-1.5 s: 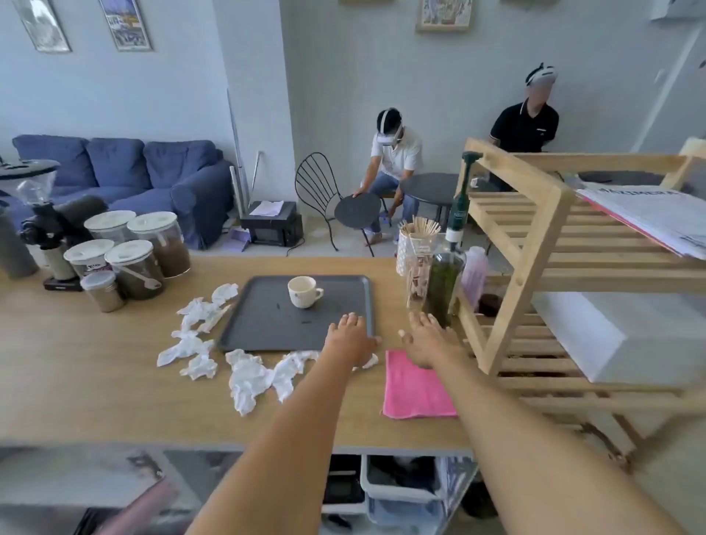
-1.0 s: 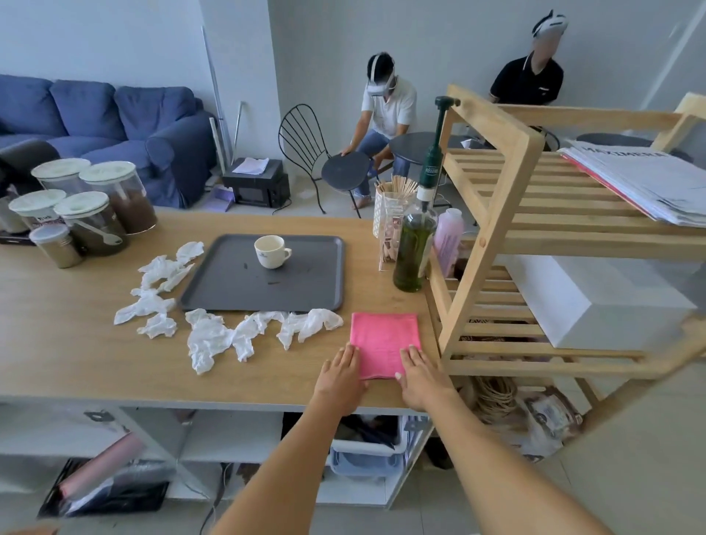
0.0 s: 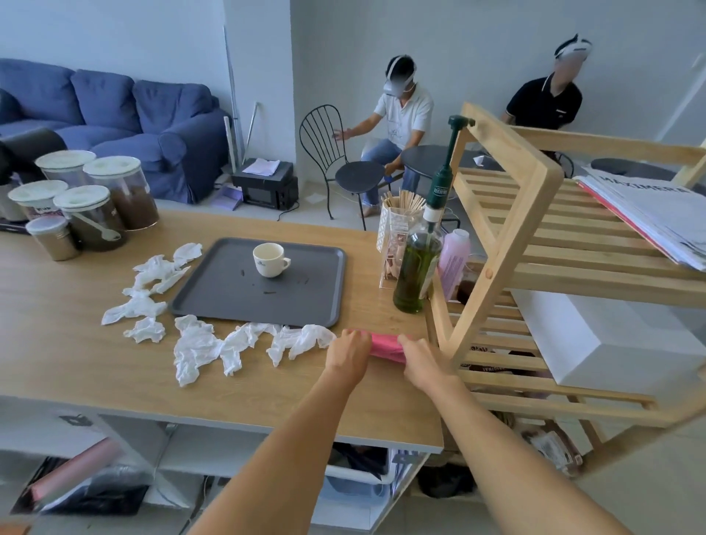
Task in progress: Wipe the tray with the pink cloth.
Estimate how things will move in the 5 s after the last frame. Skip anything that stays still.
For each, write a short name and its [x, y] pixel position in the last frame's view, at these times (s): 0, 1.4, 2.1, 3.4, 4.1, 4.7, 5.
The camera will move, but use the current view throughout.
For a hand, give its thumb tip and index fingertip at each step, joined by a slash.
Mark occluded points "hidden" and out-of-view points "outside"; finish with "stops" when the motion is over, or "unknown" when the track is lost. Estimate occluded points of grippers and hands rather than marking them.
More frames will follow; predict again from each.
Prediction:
pink cloth: [385, 347] [258, 302] [257, 294] [293, 275] [241, 285] [229, 267] [228, 269]
left hand: [350, 348]/[359, 341] [244, 321]/[259, 312] [206, 278]/[190, 262] [207, 278]/[192, 262] [197, 279]/[192, 263] stops
right hand: [413, 361]/[399, 344] [279, 325]/[275, 304] [259, 308]/[260, 288] [294, 287]/[293, 269] [238, 299]/[244, 279] [217, 278]/[239, 261] [221, 281]/[235, 264]

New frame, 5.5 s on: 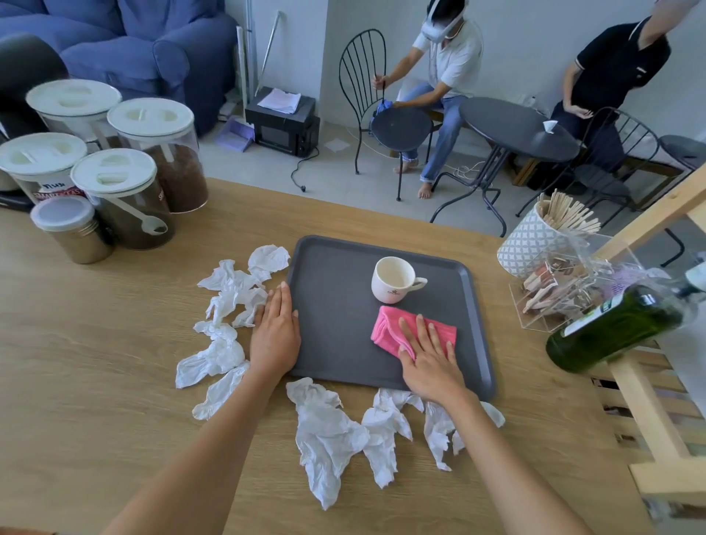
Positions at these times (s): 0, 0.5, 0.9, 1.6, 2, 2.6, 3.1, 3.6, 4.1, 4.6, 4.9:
pink cloth: [410, 333] [441, 300] [434, 318] [361, 326] [339, 302] [350, 320] [359, 325] [366, 329] [418, 336] [541, 335] [577, 394]
left hand: [291, 308]/[280, 281] [291, 309]/[280, 283] [292, 309]/[281, 283] [291, 309]/[280, 284] [290, 309]/[280, 284] [290, 309]/[281, 282] [345, 329]/[333, 304] [324, 336]/[338, 329] [380, 311]/[381, 316] [504, 307]/[501, 310] [536, 384]/[541, 375]
right hand: [404, 345]/[405, 314] [430, 311]/[432, 285] [421, 331]/[425, 303] [349, 345]/[350, 311] [327, 317]/[329, 287] [340, 337]/[338, 306] [386, 354]/[369, 347] [397, 360]/[370, 343] [470, 343]/[441, 341] [594, 335]/[571, 318] [628, 404]/[606, 378]

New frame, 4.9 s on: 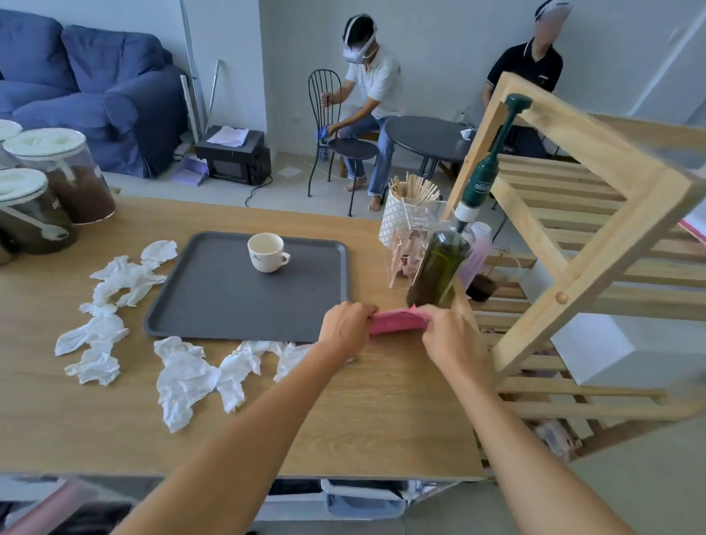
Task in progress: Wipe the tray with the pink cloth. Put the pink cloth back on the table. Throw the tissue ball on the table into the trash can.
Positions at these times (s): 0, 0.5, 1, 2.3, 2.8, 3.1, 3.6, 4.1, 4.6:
pink cloth: [397, 321] [395, 377] [393, 378] [403, 378] stops
gray plastic tray: [254, 287] [254, 287] [254, 287] [254, 287] [256, 289] [258, 285] [267, 269] [274, 258] [271, 256]
left hand: [363, 316]/[375, 312] [389, 419]/[375, 399] [398, 379]/[377, 345] [280, 326]/[262, 302] [213, 343]/[214, 324] [211, 341]/[223, 321] [222, 321]/[234, 297] [233, 298]/[241, 277] [232, 300]/[236, 280]
right hand: [432, 321]/[418, 305] [425, 419]/[415, 388] [407, 371]/[412, 341] [333, 323]/[341, 301] [282, 336]/[288, 324] [283, 329]/[291, 315] [287, 313]/[301, 299] [294, 299]/[307, 285] [290, 294]/[304, 284]

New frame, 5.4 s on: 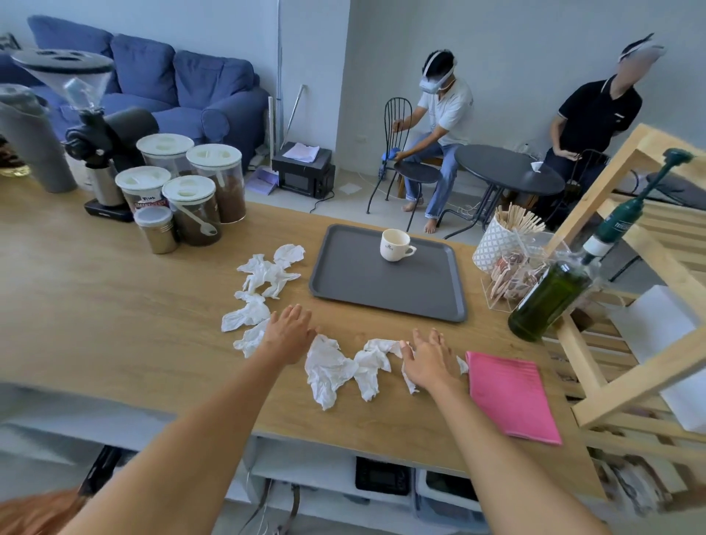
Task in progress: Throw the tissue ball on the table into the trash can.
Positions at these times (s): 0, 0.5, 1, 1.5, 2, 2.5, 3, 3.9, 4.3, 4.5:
crumpled white tissues: [397, 359] [394, 358] [373, 368] [383, 372] [370, 376] [400, 376] [515, 422] outside outside outside
crumpled white tissues: [328, 368] [326, 366] [322, 359] [317, 354] [324, 358] [335, 361] [438, 377] outside outside outside
left hand: [316, 325]/[308, 310] [310, 348]/[294, 329] [318, 358]/[303, 338] [328, 361]/[300, 324] [311, 356]/[315, 335] [317, 353]/[328, 335] [426, 363]/[438, 358] outside outside outside
right hand: [405, 341]/[419, 327] [402, 350]/[417, 340] [369, 355]/[387, 341] [398, 368]/[395, 350] [384, 368]/[388, 370] [410, 383]/[403, 367] [525, 423]/[530, 411] outside outside outside

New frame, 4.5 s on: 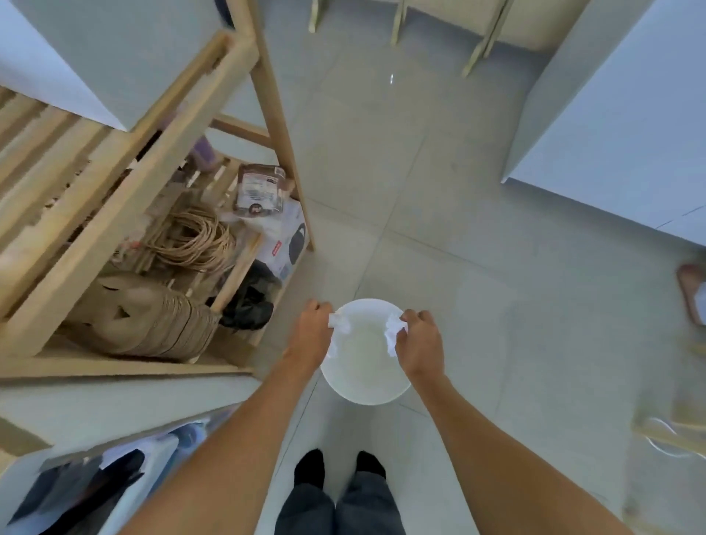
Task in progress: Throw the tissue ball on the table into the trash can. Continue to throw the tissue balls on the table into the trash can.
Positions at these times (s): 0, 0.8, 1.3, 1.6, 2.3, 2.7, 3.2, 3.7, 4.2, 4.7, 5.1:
crumpled white tissues: [394, 333] [375, 361] [375, 361] [375, 361] [375, 361] [375, 361] hidden hidden hidden hidden hidden
crumpled white tissues: [338, 329] [343, 344] [366, 339] [357, 351] [357, 351] [357, 351] hidden hidden hidden hidden hidden
left hand: [327, 322]/[326, 313] [338, 337]/[340, 328] [370, 345]/[364, 318] [353, 349]/[340, 331] [309, 290]/[283, 271] [165, 341]/[101, 287] outside unknown
right hand: [405, 330]/[405, 318] [389, 350]/[399, 324] [413, 356]/[421, 335] [419, 347]/[428, 330] [414, 282]/[425, 257] [293, 288]/[314, 238] outside unknown

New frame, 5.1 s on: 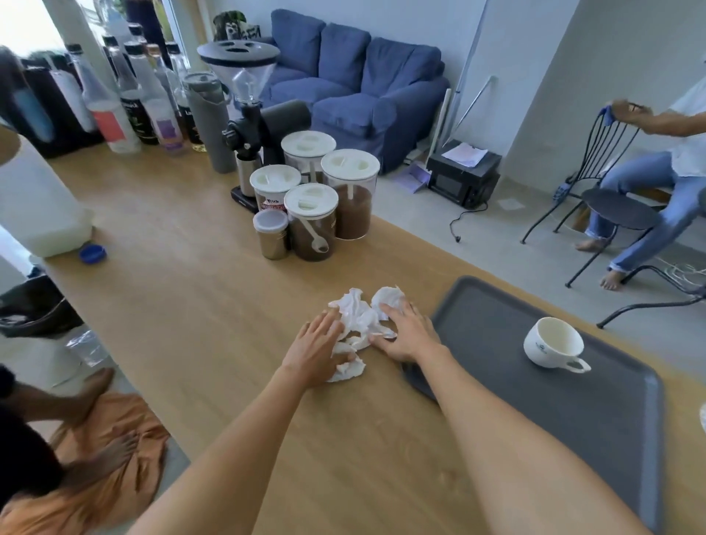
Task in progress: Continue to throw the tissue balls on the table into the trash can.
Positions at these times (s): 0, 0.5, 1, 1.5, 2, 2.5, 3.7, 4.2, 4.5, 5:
crumpled white tissues: [347, 363] [339, 342] [328, 345] [322, 357] [323, 395] [412, 516] outside outside outside outside
crumpled white tissues: [366, 313] [371, 301] [360, 295] [365, 330] [395, 388] outside hidden outside outside outside
left hand: [360, 352]/[342, 322] [332, 360]/[329, 343] [318, 351]/[322, 338] [316, 340]/[311, 345] [321, 368]/[326, 370] [394, 510]/[421, 484] unknown
right hand: [370, 335]/[383, 303] [388, 318]/[386, 317] [365, 315]/[360, 284] [372, 334]/[375, 328] [411, 399]/[407, 400] outside unknown

